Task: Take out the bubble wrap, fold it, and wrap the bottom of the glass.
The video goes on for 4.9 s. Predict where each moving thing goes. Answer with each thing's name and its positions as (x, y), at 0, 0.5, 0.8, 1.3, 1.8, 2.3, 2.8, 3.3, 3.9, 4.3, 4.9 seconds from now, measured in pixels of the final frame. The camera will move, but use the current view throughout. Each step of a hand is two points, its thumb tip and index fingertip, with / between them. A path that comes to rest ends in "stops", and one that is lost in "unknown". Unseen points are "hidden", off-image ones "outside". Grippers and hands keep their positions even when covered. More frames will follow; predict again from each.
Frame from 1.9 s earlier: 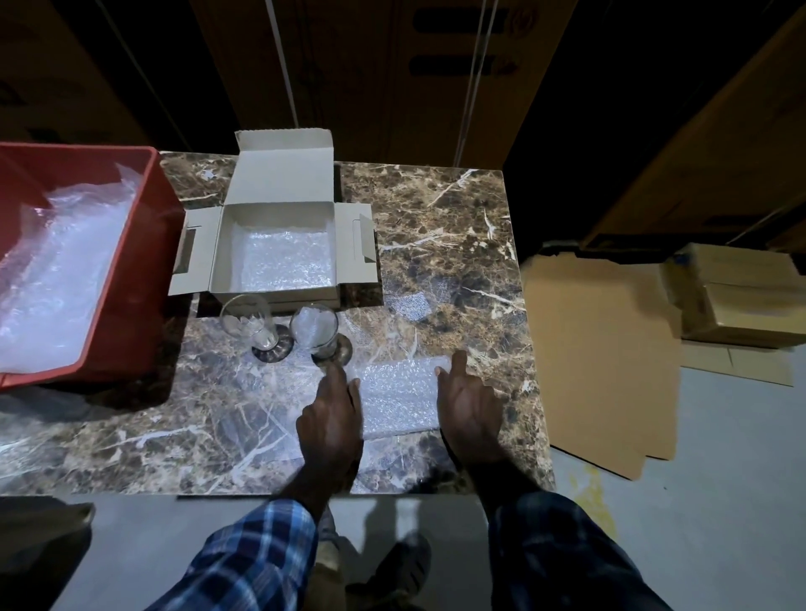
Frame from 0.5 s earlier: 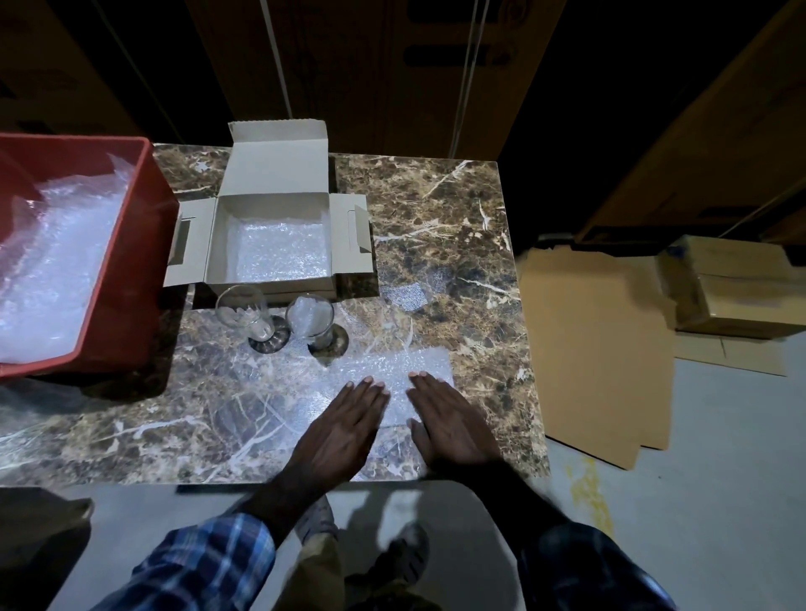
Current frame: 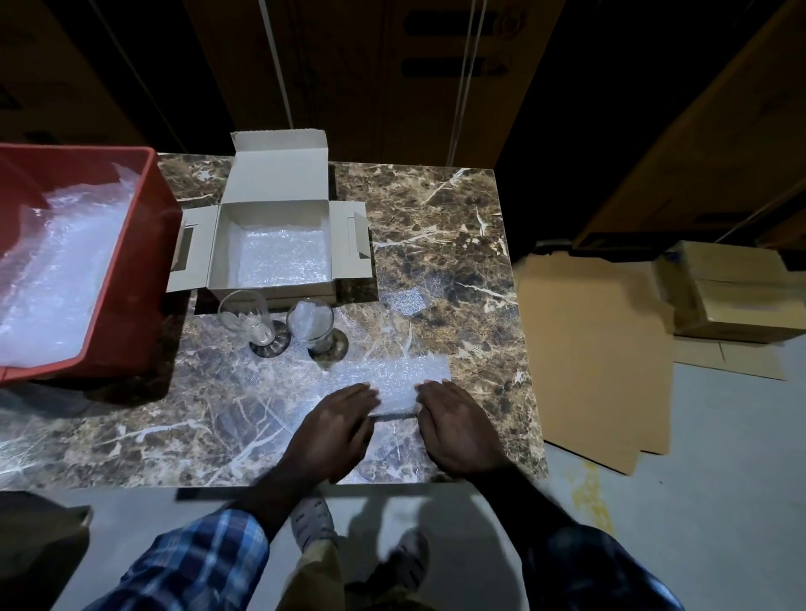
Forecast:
bubble wrap sheet: (390, 384) (391, 381) (390, 383) (383, 383) (391, 381) (393, 378) (386, 374) (386, 373) (387, 371) (389, 372) (381, 368)
left hand: (372, 417)/(377, 400) (352, 372)/(346, 391) (345, 373)/(335, 384) (346, 374)/(342, 373) (379, 401)/(381, 372) (356, 384)/(354, 383) (349, 366)/(349, 381) (347, 366)/(332, 376) (395, 404)/(393, 373) (383, 405)/(378, 372) (380, 421)/(378, 379)
right hand: (421, 407)/(418, 398) (435, 376)/(440, 385) (434, 367)/(442, 372) (428, 389)/(418, 374) (414, 403)/(406, 377) (447, 399)/(439, 388) (418, 366)/(420, 368) (421, 368)/(443, 368) (421, 366)/(438, 367) (425, 367)/(441, 355) (385, 369)/(395, 363)

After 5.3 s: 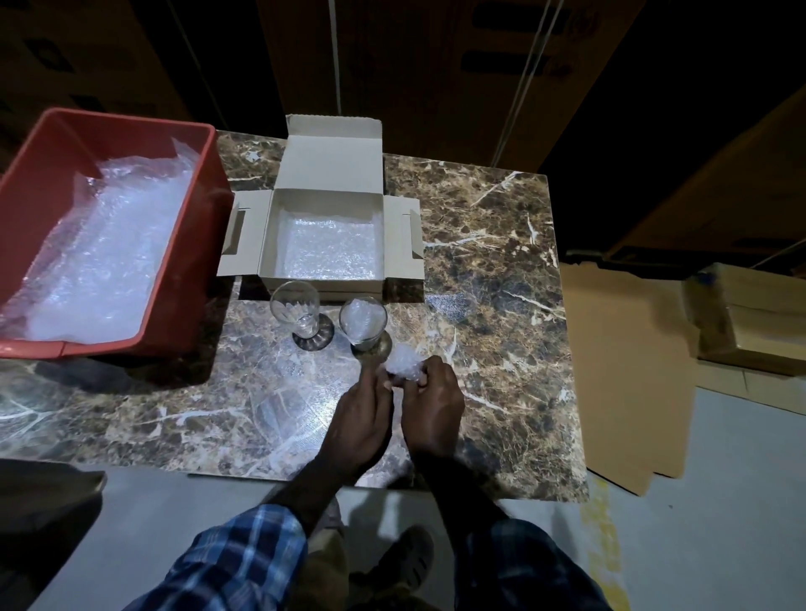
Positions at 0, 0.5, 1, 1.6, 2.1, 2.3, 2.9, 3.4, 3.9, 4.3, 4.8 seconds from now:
bubble wrap sheet: (402, 363) (395, 366) (398, 371) (377, 375) (377, 374) (381, 375) (380, 377) (378, 377) (390, 373) (383, 379) (391, 372)
clear footed glass: (365, 328) (365, 328) (365, 328) (365, 328) (365, 328) (365, 328) (373, 324) (370, 328) (371, 339) (373, 342) (379, 345)
left hand: (388, 379)/(396, 368) (390, 373)/(385, 369) (380, 371)/(371, 384) (374, 371)/(374, 374) (353, 377)/(362, 381) (356, 349)/(339, 340) (347, 317)/(352, 312) (367, 307)/(372, 295) (365, 326)/(385, 315) (361, 334)/(384, 321) (380, 354)/(382, 329)
right hand: (415, 383)/(418, 375) (407, 374)/(405, 375) (401, 366)/(422, 369) (386, 367)/(383, 370) (359, 377)/(379, 369) (360, 378)/(389, 366) (355, 387)/(382, 373) (359, 389)/(380, 374) (379, 385)/(385, 339) (377, 391)/(376, 351) (387, 380)/(385, 348)

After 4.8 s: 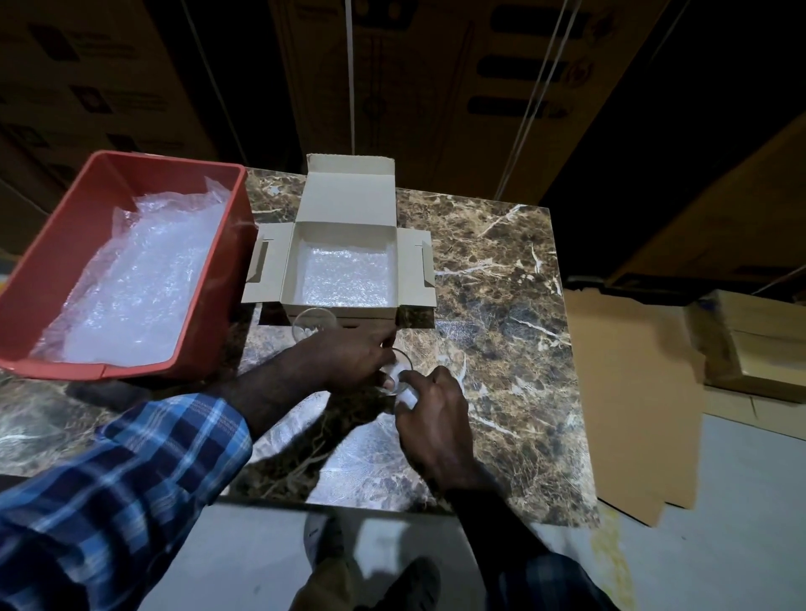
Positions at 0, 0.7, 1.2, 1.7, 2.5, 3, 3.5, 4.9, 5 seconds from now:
bubble wrap sheet: (405, 396) (387, 383) (394, 382) (375, 350) (368, 358) (362, 360) (372, 358) stops
clear footed glass: (393, 369) (378, 368) (370, 367) (368, 368) (369, 369) (366, 365) (375, 363) stops
left hand: (395, 378)/(396, 354) (366, 379)/(363, 369) (371, 387)/(368, 375) (362, 382)/(369, 376) (365, 393)/(357, 371) (350, 373)/(342, 354) (361, 350)/(358, 346) (359, 350)/(352, 355) (357, 347)/(354, 356)
right hand: (402, 403)/(399, 372) (383, 385)/(384, 368) (391, 391)/(396, 352) (367, 354)/(370, 328) (375, 360)/(372, 343) (366, 356)/(370, 358) (374, 348)/(393, 346) (377, 350)/(392, 359) (368, 344)/(382, 356)

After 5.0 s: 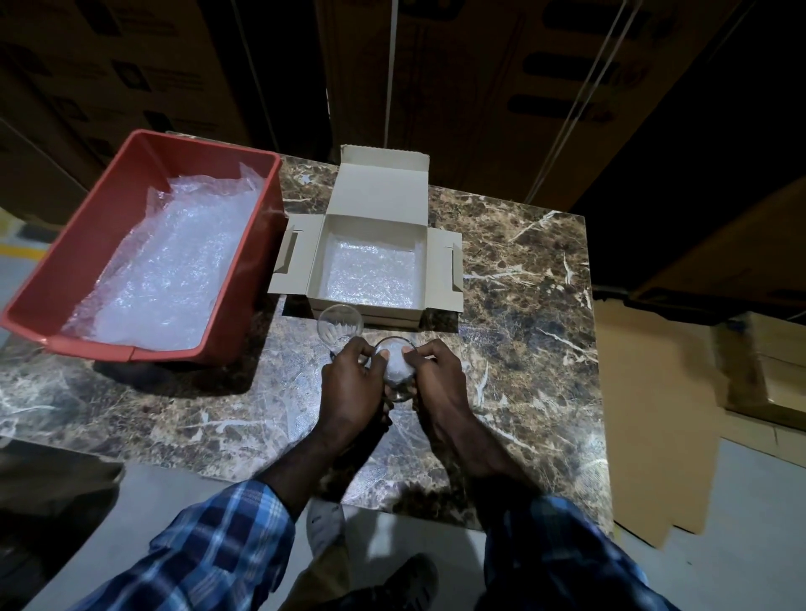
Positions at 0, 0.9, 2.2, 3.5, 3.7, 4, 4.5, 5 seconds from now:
bubble wrap sheet: (395, 362) (396, 357) (396, 336) (395, 337) (396, 336) (397, 338) (396, 331) (395, 246)
clear footed glass: (397, 368) (397, 363) (397, 342) (396, 345) (397, 345) (398, 344) (397, 338) (395, 253)
left hand: (381, 348)/(377, 357) (386, 356)/(380, 352) (369, 365)/(377, 352) (338, 426)/(320, 389) (336, 420)/(321, 386) (339, 409)/(324, 374) (334, 385)/(316, 344) (332, 384)/(314, 345)
right hand: (393, 346)/(405, 359) (404, 343)/(413, 361) (382, 354)/(402, 314) (395, 377)/(423, 337) (391, 374)/(423, 336) (378, 364)/(409, 331) (370, 348)/(401, 326) (373, 248)/(412, 242)

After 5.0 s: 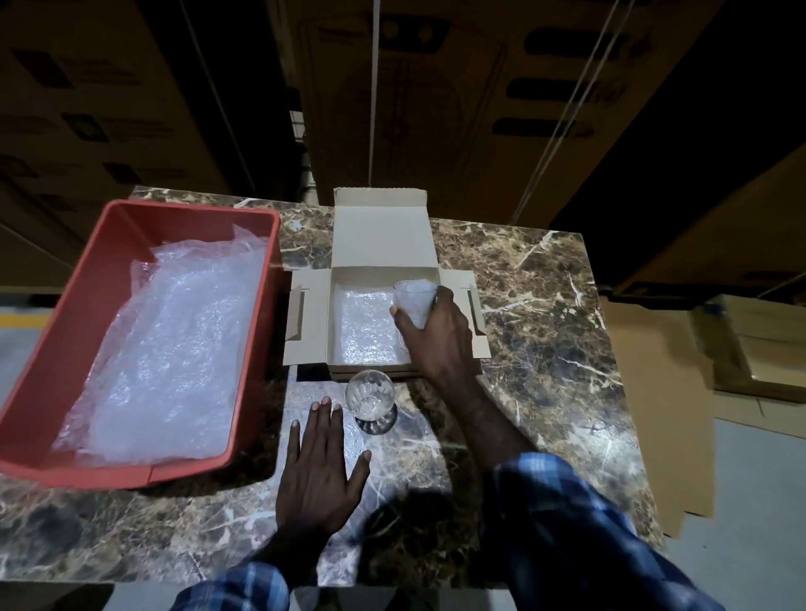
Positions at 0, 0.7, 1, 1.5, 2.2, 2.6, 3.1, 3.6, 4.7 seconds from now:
bubble wrap sheet: (414, 299) (410, 300) (409, 307) (416, 315) stops
clear footed glass: (416, 306) (410, 308) (409, 316) (416, 327) stops
bubble wrap sheet: (174, 349) (174, 349) (174, 349) (174, 349) (174, 349) (174, 349) (196, 333) (184, 340) (140, 283)
left hand: (363, 452)/(335, 410) (363, 453)/(335, 410) (363, 452)/(335, 411) (364, 451)/(335, 410) (297, 468)/(301, 432) (15, 394)/(31, 367) (81, 409)/(110, 380) (121, 376)/(125, 378) outside
right hand: (396, 307)/(432, 294) (392, 323)/(417, 285) (410, 322)/(427, 299) (435, 334)/(451, 320) (290, 366)/(290, 348) (121, 414)/(127, 395) (150, 428)/(150, 432) (146, 370)/(141, 384) (195, 264)/(189, 254)

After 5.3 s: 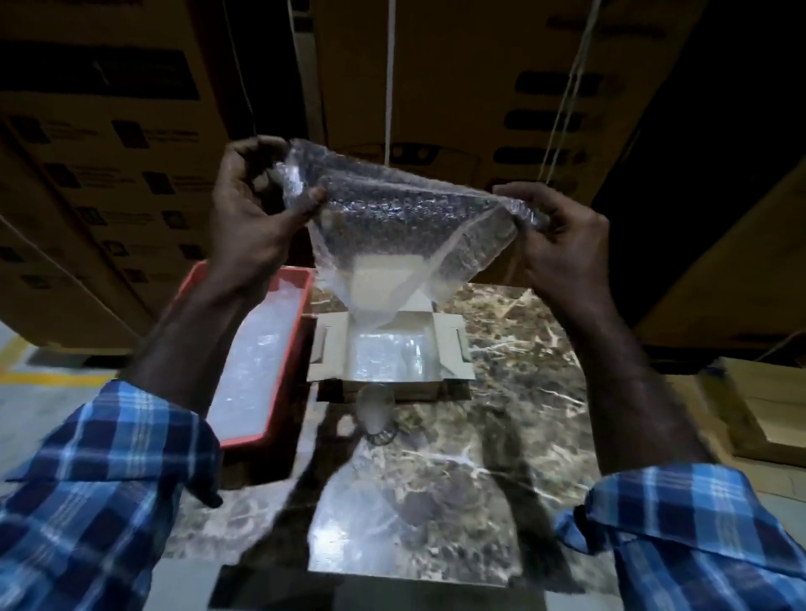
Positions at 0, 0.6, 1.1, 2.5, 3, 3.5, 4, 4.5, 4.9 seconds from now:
bubble wrap sheet: (397, 227) (528, 375) (479, 467) (483, 469) (482, 469) (474, 469) (475, 471) (477, 472) (480, 464)
left hand: (326, 196)/(289, 158) (481, 412)/(476, 406) (442, 528)/(455, 529) (422, 447)/(415, 450) (428, 447)/(412, 444) (463, 467)/(458, 437) (446, 470)/(425, 436) (460, 477)/(442, 439) (429, 479)/(424, 452)
right hand: (509, 216)/(499, 189) (644, 425)/(626, 398) (586, 542)/(570, 521) (548, 432)/(550, 447) (549, 431)/(553, 442) (488, 454)/(485, 430) (523, 455)/(543, 426) (512, 462)/(526, 431) (464, 499)/(469, 478)

